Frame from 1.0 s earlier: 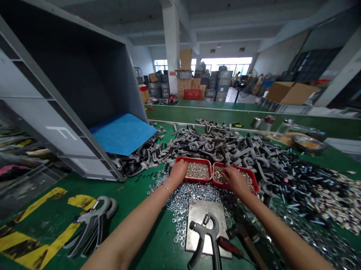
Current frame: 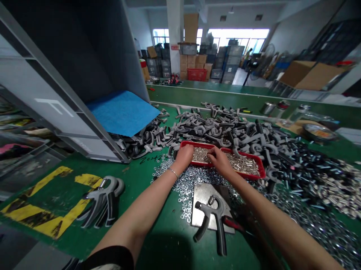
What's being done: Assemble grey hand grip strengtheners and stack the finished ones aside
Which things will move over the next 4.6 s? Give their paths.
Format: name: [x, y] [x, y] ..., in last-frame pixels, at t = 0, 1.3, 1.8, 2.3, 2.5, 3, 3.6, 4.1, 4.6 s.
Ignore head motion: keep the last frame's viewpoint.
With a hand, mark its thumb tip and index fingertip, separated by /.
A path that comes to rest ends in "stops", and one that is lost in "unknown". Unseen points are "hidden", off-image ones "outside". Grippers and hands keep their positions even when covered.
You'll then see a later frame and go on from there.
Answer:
grey and black hand grip strengthener: [213, 214] [219, 219] [212, 219] [213, 219] [214, 218] stops
wooden-handled claw hammer: [261, 237] [261, 237] [261, 237] [261, 237] [261, 236] [261, 232] [238, 223] [241, 227] [248, 223]
left hand: [192, 151]/[192, 151] [213, 214]/[210, 214] [203, 207]/[205, 205] [187, 167]/[189, 167] [185, 154]/[186, 155] [195, 158]/[193, 153] [192, 150]/[192, 150] [205, 192]/[205, 195] [216, 194]/[216, 197]
right hand: [207, 154]/[208, 155] [226, 218]/[224, 224] [216, 213]/[214, 213] [219, 219]/[211, 214] [244, 227]/[235, 216] [268, 245]/[262, 240] [249, 247]/[238, 234] [247, 241]/[243, 251] [248, 235]/[240, 230]

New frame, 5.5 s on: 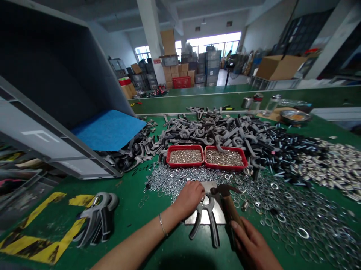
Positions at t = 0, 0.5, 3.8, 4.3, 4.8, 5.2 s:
grey and black hand grip strengthener: [205, 211] [204, 212] [90, 216] stops
wooden-handled claw hammer: [233, 213] [220, 202] [263, 220] stops
grey and black gripper handle piece: hidden hidden [154, 147] [147, 196] [172, 195] [165, 197]
small metal coil spring: hidden hidden hidden hidden [266, 179] [216, 193]
left hand: [205, 194]/[203, 193] [196, 205]/[197, 205] [159, 149]/[159, 150] [157, 197]/[157, 197] [168, 197]/[171, 198] [165, 201]/[168, 200]
right hand: [233, 221]/[228, 218] [224, 208]/[224, 215] [322, 183]/[313, 182] unknown

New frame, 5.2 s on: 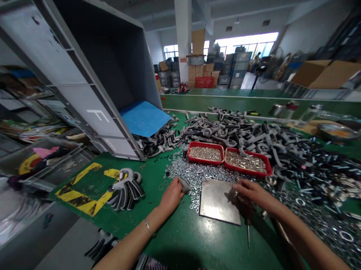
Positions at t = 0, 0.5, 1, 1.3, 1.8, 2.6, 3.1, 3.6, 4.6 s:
grey and black gripper handle piece: [183, 186] [191, 195] [204, 210] [198, 207] [196, 205] [198, 206] [197, 210] [197, 211] [200, 219]
small metal coil spring: [235, 193] [223, 204] [217, 219] [217, 213] [213, 220] [214, 217] [215, 218] [215, 217] [220, 226]
left hand: [183, 190]/[185, 190] [202, 197]/[201, 195] [219, 220]/[220, 218] [213, 215]/[210, 214] [211, 210]/[209, 215] [214, 207]/[211, 214] [212, 215]/[212, 217] [213, 216]/[213, 217] [215, 225]/[216, 224]
right hand: [233, 185]/[241, 191] [228, 200]/[228, 205] [222, 212]/[223, 221] [223, 210]/[220, 210] [219, 216]/[219, 223] [217, 211]/[216, 221] [220, 211]/[220, 219] [220, 211]/[220, 219] [221, 218]/[221, 224]

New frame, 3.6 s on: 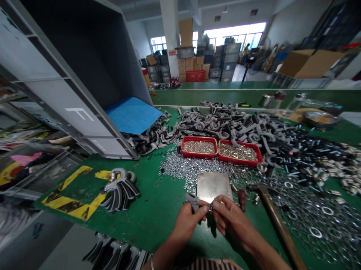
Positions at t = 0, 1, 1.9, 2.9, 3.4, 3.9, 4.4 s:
grey and black gripper handle piece: [193, 203] [197, 211] [197, 209] [204, 205] [208, 211] [207, 211] [210, 216]
small metal coil spring: [211, 208] [216, 215] [225, 198] [227, 206] [223, 204] stops
left hand: [209, 207]/[209, 208] [211, 215]/[212, 214] [211, 211]/[212, 214] [208, 211]/[206, 197] [215, 214]/[210, 201] [213, 215]/[208, 203] [216, 223]/[211, 209]
right hand: [215, 201]/[215, 209] [217, 208]/[217, 213] [226, 195]/[224, 191] [225, 207]/[225, 204] [221, 205]/[221, 203] [220, 207]/[220, 205] [220, 208]/[220, 207]

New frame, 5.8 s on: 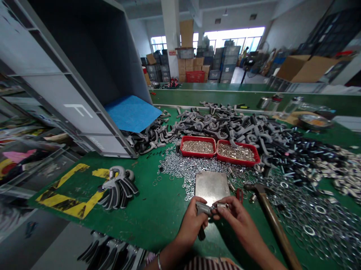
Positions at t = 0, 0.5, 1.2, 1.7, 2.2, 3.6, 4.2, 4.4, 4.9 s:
grey and black gripper handle piece: [203, 211] [202, 211] [216, 227] [208, 214] [210, 211] [207, 206] [206, 211] stops
small metal coil spring: [222, 205] [217, 209] [219, 209] [205, 202] [204, 199] [199, 194] [199, 197] stops
left hand: [207, 216]/[203, 204] [206, 218]/[203, 204] [225, 240]/[226, 222] [215, 205]/[213, 213] [214, 200]/[218, 208] [207, 194]/[209, 192] [207, 199]/[208, 207] stops
right hand: [220, 206]/[220, 206] [215, 210]/[215, 208] [215, 211]/[216, 215] [287, 255]/[283, 256] [257, 229]/[253, 228] [212, 213]/[207, 201] [273, 193]/[269, 193] [292, 178]/[288, 177] [294, 182]/[288, 182]

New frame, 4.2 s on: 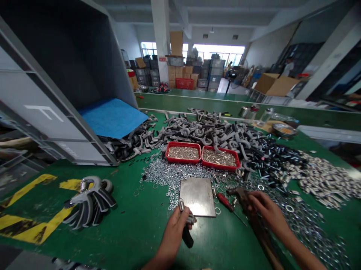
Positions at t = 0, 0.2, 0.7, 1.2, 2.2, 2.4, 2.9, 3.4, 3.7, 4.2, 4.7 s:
black-knobbed adjustment screw: hidden hidden hidden [270, 187] [200, 223] [200, 222] [203, 220] [199, 219] [198, 219] [199, 219] [198, 224]
right hand: [251, 196]/[247, 196] [266, 181]/[264, 180] [268, 184]/[264, 185] [271, 183]/[268, 185] [201, 227]/[196, 223] [200, 228]/[196, 221] [204, 221]/[204, 220] [202, 227]/[199, 223] [200, 220]/[202, 229] [194, 224]/[194, 228] [193, 227]/[192, 225]

